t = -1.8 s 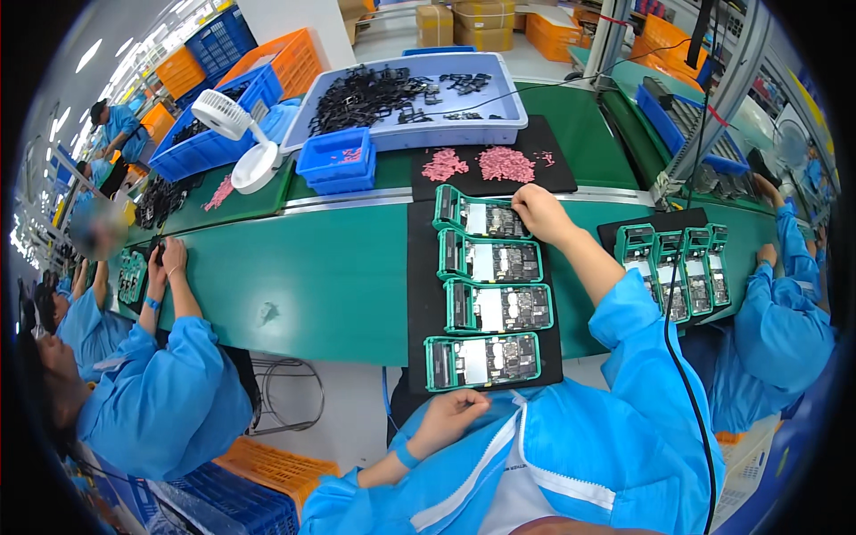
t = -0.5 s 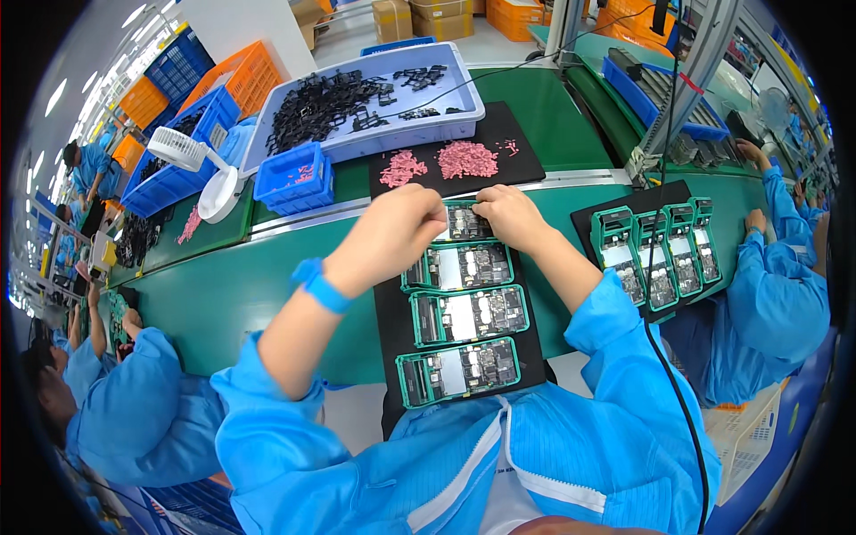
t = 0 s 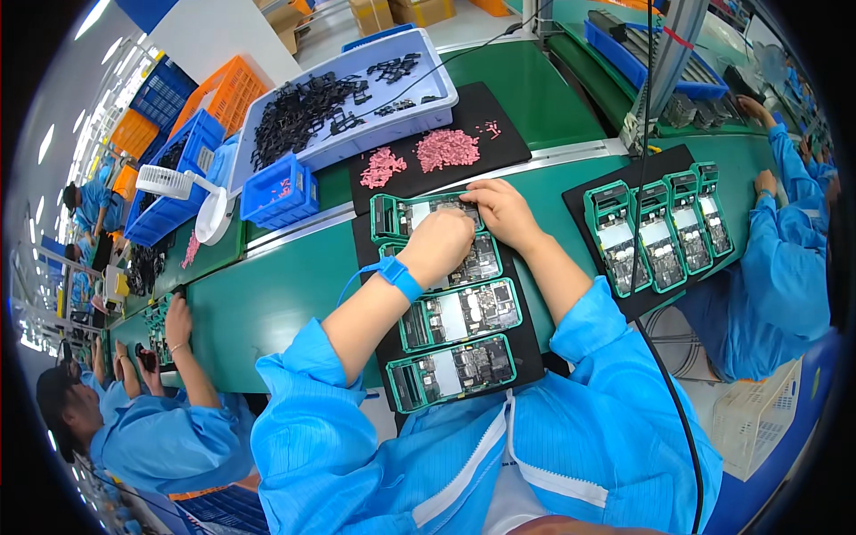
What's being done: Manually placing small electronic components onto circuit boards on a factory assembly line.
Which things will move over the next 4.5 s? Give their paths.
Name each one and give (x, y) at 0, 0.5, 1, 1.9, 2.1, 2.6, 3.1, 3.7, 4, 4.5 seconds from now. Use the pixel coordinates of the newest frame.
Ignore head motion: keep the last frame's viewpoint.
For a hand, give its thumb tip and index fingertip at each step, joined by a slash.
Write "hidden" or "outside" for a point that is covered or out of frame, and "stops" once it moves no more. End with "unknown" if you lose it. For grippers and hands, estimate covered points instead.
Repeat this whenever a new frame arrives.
left hand: (467, 239)/(465, 240) (464, 253)/(461, 253) (367, 241)/(364, 235) (389, 186)/(382, 186) (383, 183)/(377, 185) (436, 209)/(433, 206) (445, 222)/(443, 219) (446, 220)/(447, 218) (439, 225)/(451, 221) (453, 228)/(449, 223)
right hand: (480, 204)/(466, 197) (479, 204)/(465, 195) (411, 168)/(411, 166) (474, 181)/(472, 174) (478, 179)/(474, 172) (507, 220)/(510, 219) (505, 235)/(505, 235) (504, 235)/(503, 235) (506, 234)/(507, 234) (483, 265)/(485, 264)

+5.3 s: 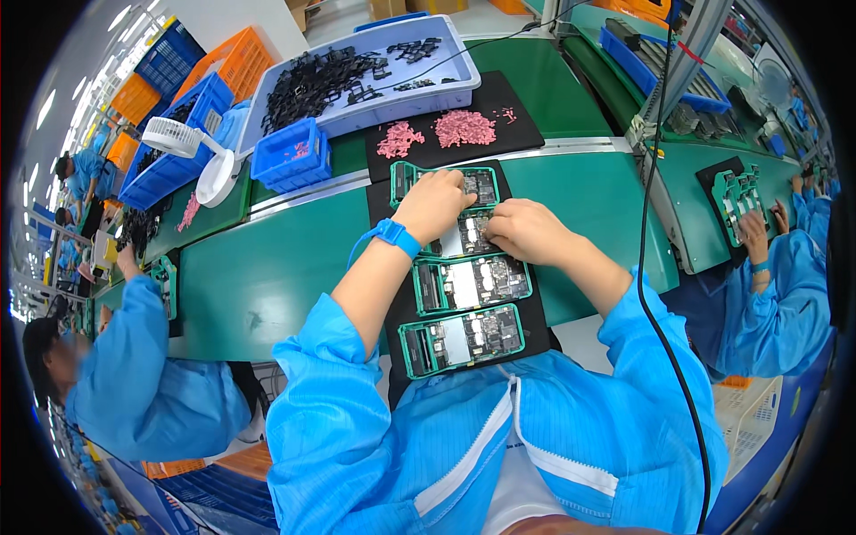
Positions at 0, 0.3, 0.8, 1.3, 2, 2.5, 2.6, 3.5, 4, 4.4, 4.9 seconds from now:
black foam tray with four green circuit board housings: (459, 266) (459, 266) (459, 266) (459, 266) (459, 262) (474, 266) (502, 259) (639, 218) (644, 212) stops
left hand: (470, 203)/(466, 198) (470, 202)/(467, 197) (473, 202)/(461, 199) (416, 169)/(425, 158) (360, 211)/(361, 205) (359, 214)/(361, 208) (359, 215)/(359, 208) (320, 261)/(319, 230) (421, 152)/(420, 150) (444, 151)/(439, 152) (440, 147)/(438, 149)
right hand: (499, 238)/(498, 237) (495, 237)/(495, 236) (510, 246)/(494, 243) (517, 244)/(496, 238) (499, 171)/(508, 178) (531, 191)/(533, 181) (572, 200)/(575, 191) (673, 229)/(687, 222) (468, 162)/(469, 161) (461, 152)/(466, 153) (482, 172)/(486, 171)

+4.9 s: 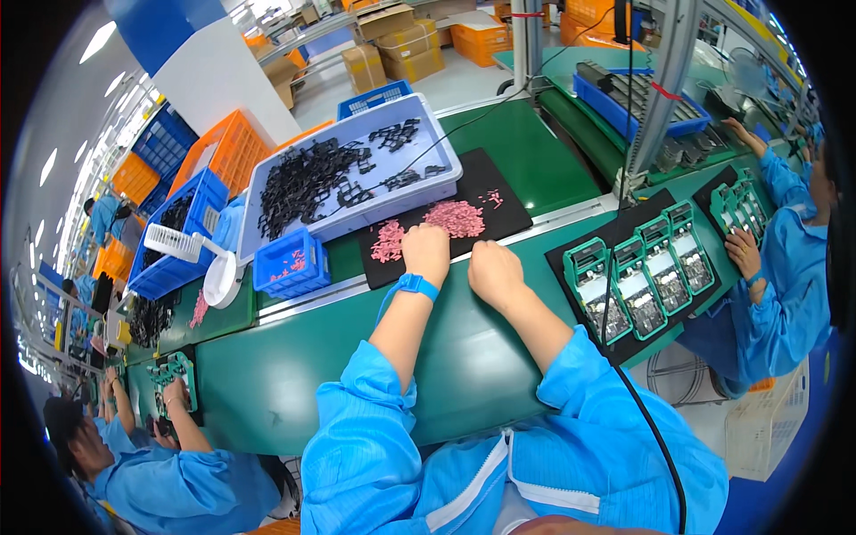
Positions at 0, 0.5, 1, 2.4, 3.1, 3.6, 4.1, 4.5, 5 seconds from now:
black foam tray with four green circuit board housings: (173, 383) (173, 383) (173, 383) (173, 383) (287, 391) (354, 401) (421, 372) (438, 371) (438, 371)
left hand: (433, 239)/(432, 240) (439, 297)/(435, 300) (454, 324)/(452, 326) (266, 403)/(267, 403) (228, 386)/(229, 387) (330, 478)/(334, 478) (463, 466)/(466, 462) (364, 453)/(364, 454) (377, 339)/(377, 338)
right hand: (477, 261)/(481, 258) (477, 280)/(477, 274) (484, 281)/(483, 272) (478, 270)/(479, 272) (452, 298)/(453, 297) (432, 300)/(435, 299) (388, 275)/(389, 273) (404, 276)/(404, 273) (459, 267)/(461, 265)

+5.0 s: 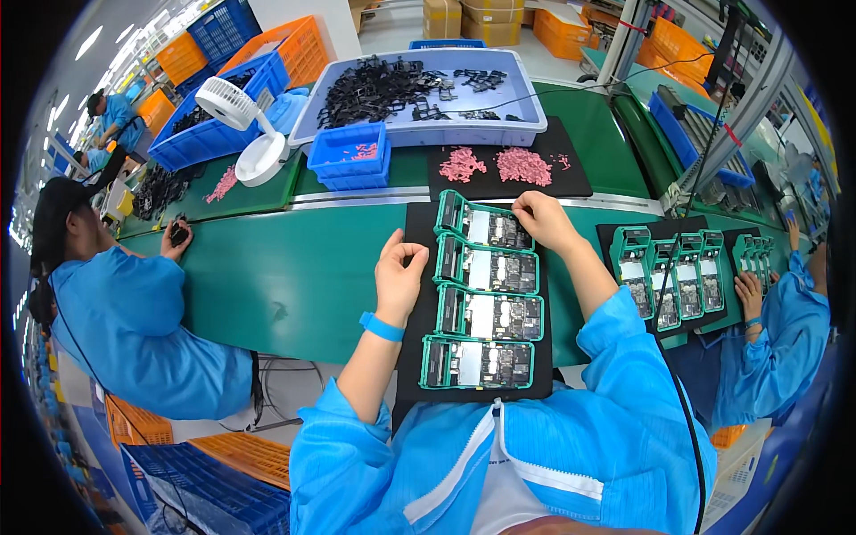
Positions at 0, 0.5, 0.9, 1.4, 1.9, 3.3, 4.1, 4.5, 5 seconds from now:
left hand: (422, 253)/(422, 252) (403, 285)/(401, 284) (420, 281)/(418, 277) (509, 254)/(509, 253) (507, 256)/(500, 256) (443, 181)/(439, 179) (469, 186)/(466, 186) (504, 240)/(500, 237) (497, 238)/(497, 236)
right hand: (518, 210)/(520, 209) (520, 217)/(521, 217) (524, 222)/(522, 221) (533, 225)/(523, 221) (532, 225)/(523, 220) (474, 187)/(472, 181) (533, 212)/(535, 213) (534, 237)/(537, 236) (533, 235)/(535, 233)

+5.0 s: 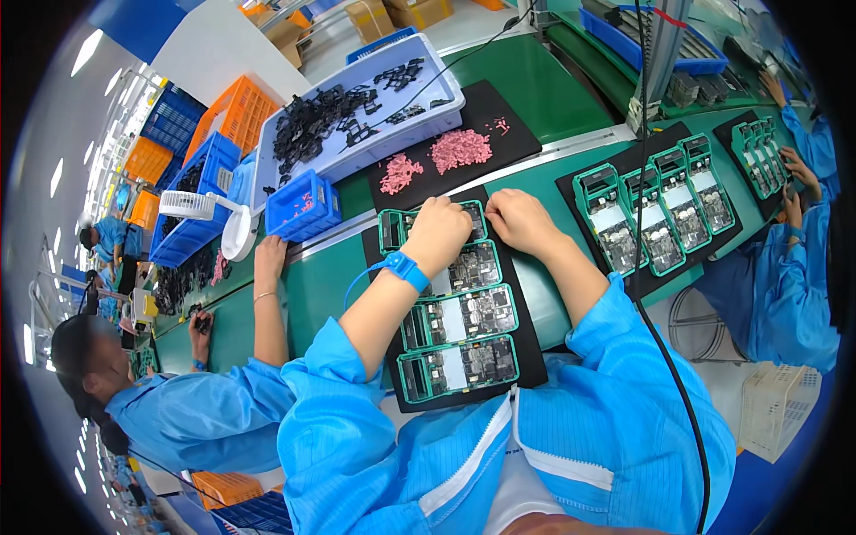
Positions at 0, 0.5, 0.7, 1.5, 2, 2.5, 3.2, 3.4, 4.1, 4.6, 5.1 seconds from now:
left hand: (456, 232)/(455, 231) (457, 242)/(457, 238) (458, 240)/(459, 236) (365, 226)/(367, 219) (363, 237)/(363, 230) (363, 240)/(363, 234) (360, 243)/(362, 239) (356, 245)/(358, 241) (374, 238)/(373, 235) (381, 221)/(381, 220) (382, 220)/(383, 219)
right hand: (492, 216)/(494, 213) (485, 236)/(488, 233) (489, 257)/(490, 254) (486, 267)/(489, 265) (507, 277)/(482, 275) (518, 253)/(496, 244) (468, 207)/(494, 196) (464, 211)/(487, 192) (484, 197)/(501, 179) (477, 187)/(493, 173) (483, 184)/(502, 165)

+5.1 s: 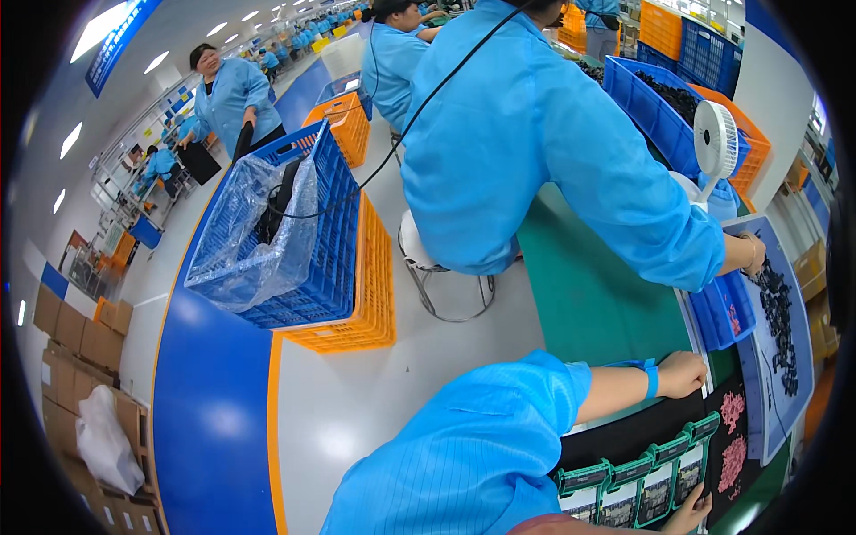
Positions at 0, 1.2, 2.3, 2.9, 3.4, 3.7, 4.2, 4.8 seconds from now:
black foam tray with four green circuit board housings: (631, 479) (631, 479) (629, 473) outside outside hidden hidden hidden
left hand: (694, 384)/(694, 385) (693, 385)/(692, 384) (682, 359)/(687, 353) (682, 355)/(687, 348) (683, 354)/(685, 350) (682, 366)/(679, 362) (691, 403)/(704, 388) (680, 450)/(719, 419)
right hand: (700, 483)/(705, 493) (692, 486)/(704, 489) (687, 476)/(694, 478) unknown

